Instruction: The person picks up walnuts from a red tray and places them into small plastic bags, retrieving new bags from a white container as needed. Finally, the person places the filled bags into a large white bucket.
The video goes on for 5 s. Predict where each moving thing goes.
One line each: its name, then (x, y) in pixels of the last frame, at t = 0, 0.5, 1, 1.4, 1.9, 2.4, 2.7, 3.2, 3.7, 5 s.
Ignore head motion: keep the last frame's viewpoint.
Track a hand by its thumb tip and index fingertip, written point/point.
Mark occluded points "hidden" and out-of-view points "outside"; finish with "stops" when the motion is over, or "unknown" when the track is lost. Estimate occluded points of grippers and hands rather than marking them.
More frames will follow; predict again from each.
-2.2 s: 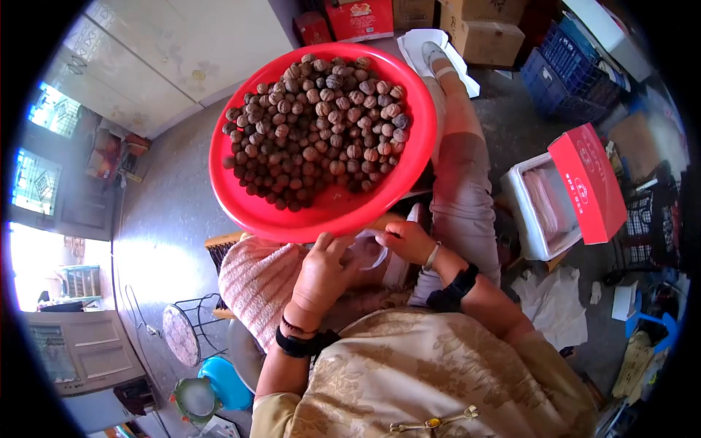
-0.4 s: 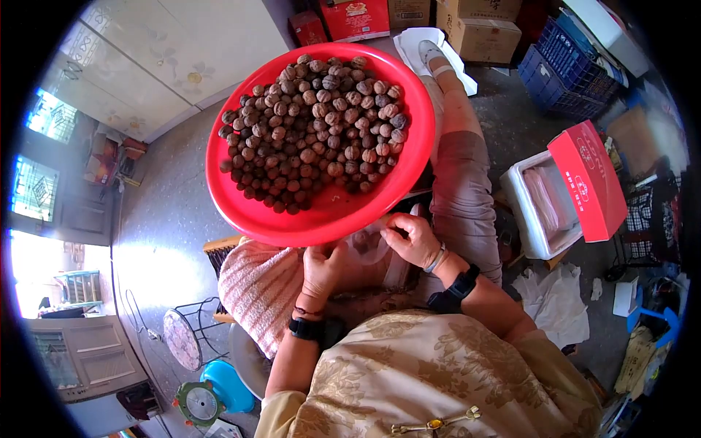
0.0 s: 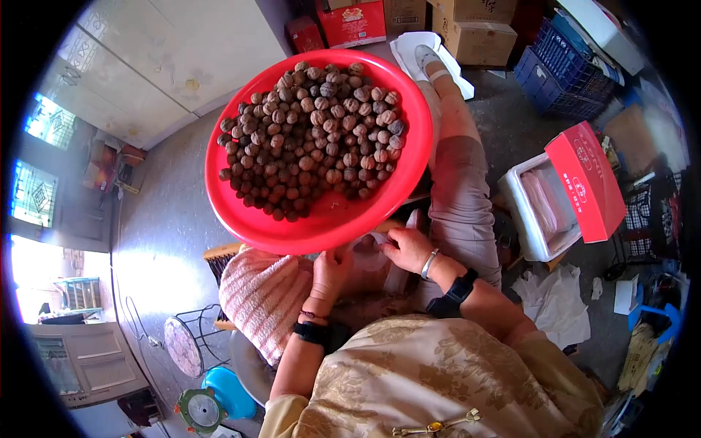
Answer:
brown walnut: hidden hidden hidden hidden (321, 123) (322, 189) (352, 258) hidden hidden hidden
left hand: (348, 250)/(341, 247) (351, 265)/(350, 256) (335, 174)/(332, 168) (335, 133)/(328, 119) (335, 121)/(325, 113) (337, 190)/(335, 184) (364, 263)/(361, 246) (361, 247)/(359, 230) (332, 165)/(328, 161) (338, 177)/(333, 168)

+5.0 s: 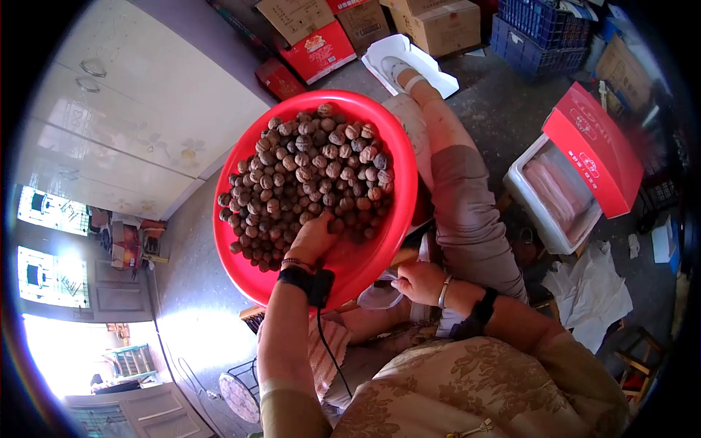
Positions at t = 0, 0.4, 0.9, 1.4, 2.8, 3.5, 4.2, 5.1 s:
brown walnut: (335, 226) (330, 220) (355, 315) (382, 290) hidden hidden hidden hidden
left hand: (338, 227)/(332, 219) (335, 227)/(326, 215) (373, 323)/(370, 304) (369, 317)/(370, 299) (356, 249)/(353, 241) (376, 324)/(377, 307) (339, 270)/(338, 253) (349, 233)/(344, 218)

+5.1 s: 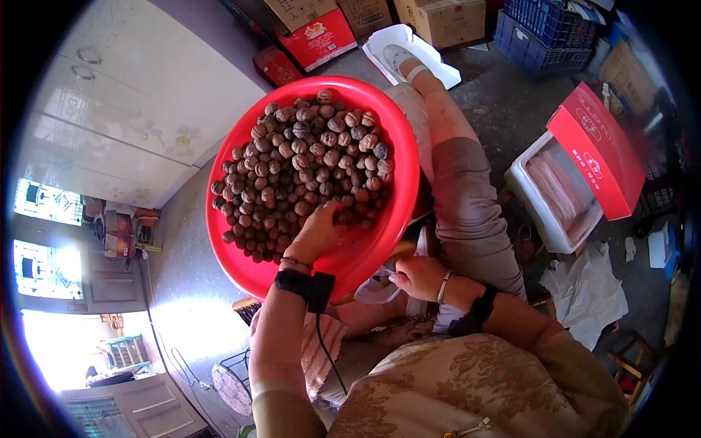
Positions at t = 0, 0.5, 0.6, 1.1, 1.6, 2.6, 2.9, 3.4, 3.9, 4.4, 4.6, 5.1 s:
brown walnut: hidden hidden hidden (332, 241) (353, 312) hidden hidden hidden hidden hidden hidden hidden
left hand: (346, 224)/(341, 208) (349, 248)/(355, 238) (350, 252)/(352, 246) (335, 220)/(334, 239) (371, 312)/(371, 306) (369, 296)/(368, 284) (372, 301)/(367, 282) (350, 295)/(354, 279) (345, 222)/(344, 209) (356, 211)/(360, 186) stops

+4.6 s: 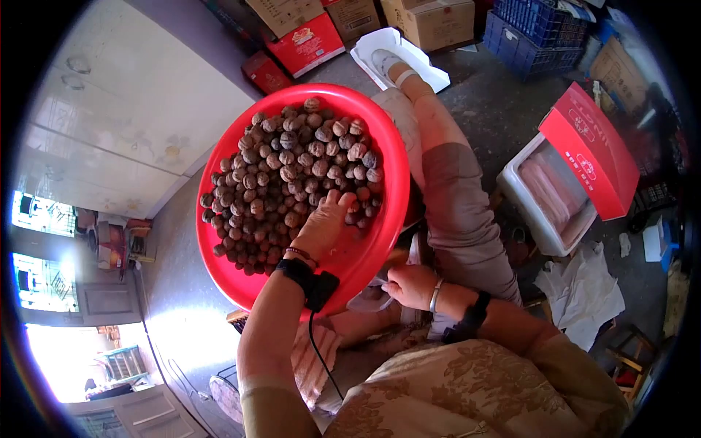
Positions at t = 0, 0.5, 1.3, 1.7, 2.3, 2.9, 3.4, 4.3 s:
handful of walnuts: hidden hidden (268, 275) (313, 350) (322, 340) (335, 327) (335, 323) (340, 318)
left hand: (343, 220)/(352, 196) (347, 219)/(355, 196) (238, 269)/(259, 247) (300, 342)/(311, 323) (334, 328)/(335, 324) (345, 321)/(350, 318) (344, 319)/(345, 313) (353, 312)/(346, 303)

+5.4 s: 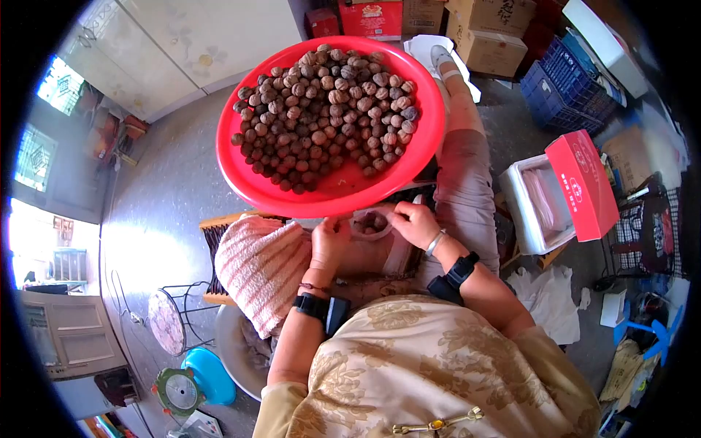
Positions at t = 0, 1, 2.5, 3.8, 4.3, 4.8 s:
left hand: (344, 219)/(347, 212) (357, 165)/(362, 155) (380, 177)/(382, 176) (358, 216)/(364, 220) (359, 228)/(358, 215) (360, 234)/(359, 199)

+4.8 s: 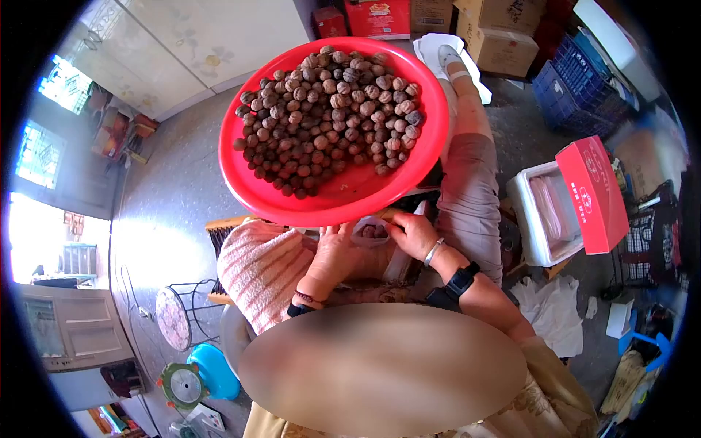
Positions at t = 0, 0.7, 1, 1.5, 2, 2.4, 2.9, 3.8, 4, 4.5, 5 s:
small clear plastic bag: (370, 232) (367, 235) (368, 237) (377, 236) (320, 269) (192, 334) (252, 346) (276, 317) hidden hidden hidden
left hand: (359, 243)/(357, 209) (347, 226)/(346, 217) (358, 238)/(354, 218) (361, 236)/(358, 224) (294, 271)/(290, 268) (176, 339)/(179, 345) (237, 355)/(243, 352) (268, 331)/(266, 326) (243, 319)/(235, 316) (216, 251)/(209, 241) (239, 236)/(237, 227)
right hand: (384, 222)/(384, 220) (387, 226)/(388, 222) (387, 228)/(386, 225) (385, 231)/(381, 229) (388, 228)/(392, 225) (395, 226)/(397, 225) (396, 227)/(401, 226) (395, 231)/(396, 228) (393, 233)/(396, 230) (395, 225)/(398, 226) (526, 178)/(526, 180)

